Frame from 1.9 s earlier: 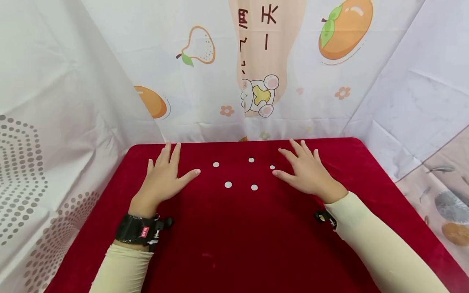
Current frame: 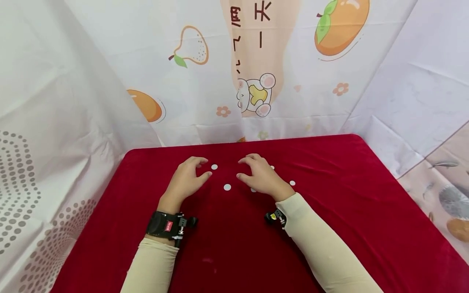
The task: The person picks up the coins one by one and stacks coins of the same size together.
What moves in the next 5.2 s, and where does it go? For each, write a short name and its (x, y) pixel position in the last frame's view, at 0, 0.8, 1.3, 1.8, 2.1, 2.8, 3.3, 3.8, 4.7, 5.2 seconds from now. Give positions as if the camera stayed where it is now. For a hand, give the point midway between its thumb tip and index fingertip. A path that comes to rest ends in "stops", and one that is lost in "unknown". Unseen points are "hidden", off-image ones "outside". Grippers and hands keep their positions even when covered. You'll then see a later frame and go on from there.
left hand: (206, 167) (218, 178) (219, 184) (220, 188) (222, 189) (224, 192) (226, 194) (227, 195) (229, 194) (231, 189)
right hand: (237, 169) (231, 181) (230, 185) (231, 187) (231, 188) (230, 190) (231, 193) (231, 193) (232, 192) (236, 188)

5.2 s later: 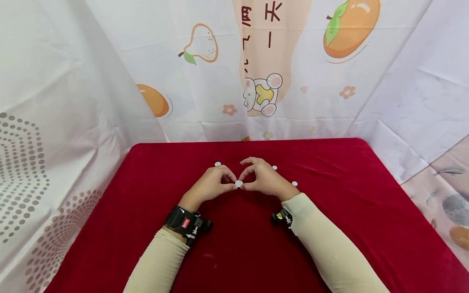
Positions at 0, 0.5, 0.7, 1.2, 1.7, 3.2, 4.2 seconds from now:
large silver coin: (239, 184) (247, 188) (248, 192) (251, 201) (252, 207) stops
left hand: (235, 187) (242, 191) (244, 195) (247, 205) (248, 211) (249, 215) (247, 211)
right hand: (239, 186) (247, 190) (249, 194) (252, 204) (253, 210) stops

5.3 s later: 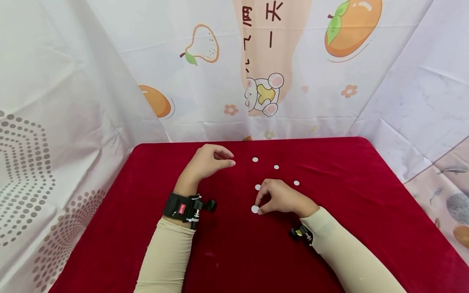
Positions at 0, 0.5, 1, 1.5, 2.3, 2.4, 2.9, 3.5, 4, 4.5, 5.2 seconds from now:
left hand: (231, 161) (223, 156) (215, 156) (216, 162) (219, 165) (219, 165) (219, 166) (218, 168) stops

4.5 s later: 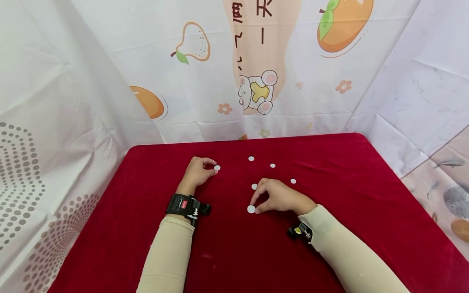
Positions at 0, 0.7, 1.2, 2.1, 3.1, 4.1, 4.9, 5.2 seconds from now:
large silver coin: (217, 168) (217, 168) (217, 168) (217, 167) (222, 171) (234, 178) (243, 181) (244, 185)
left hand: (214, 169) (215, 170) (215, 169) (215, 168) (220, 173) (232, 180) (241, 184) (242, 187)

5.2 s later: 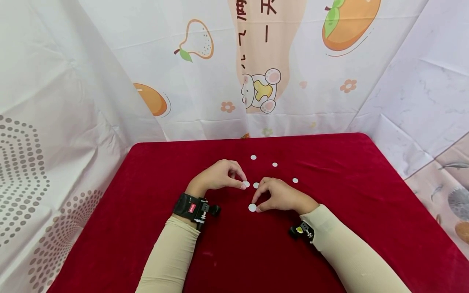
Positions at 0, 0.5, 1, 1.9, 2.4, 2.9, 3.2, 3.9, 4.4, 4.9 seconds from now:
large silver coin: (246, 184) (250, 183) (246, 181) (247, 190) (248, 195) (248, 200) (248, 203) (250, 206) stops
left hand: (244, 186) (249, 185) (244, 184) (246, 193) (247, 198) (247, 202) (247, 206) (248, 210) stops

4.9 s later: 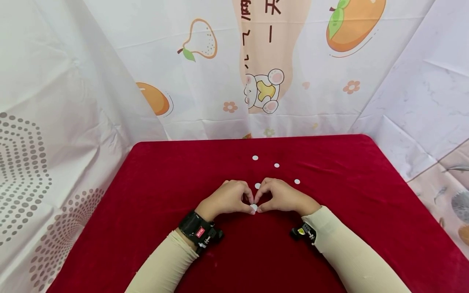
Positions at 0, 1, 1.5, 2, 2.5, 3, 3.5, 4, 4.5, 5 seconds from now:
right hand: (254, 209) (255, 209) (256, 209) (256, 210) (255, 210) (255, 210) (254, 210) (254, 206) (253, 200) (255, 186)

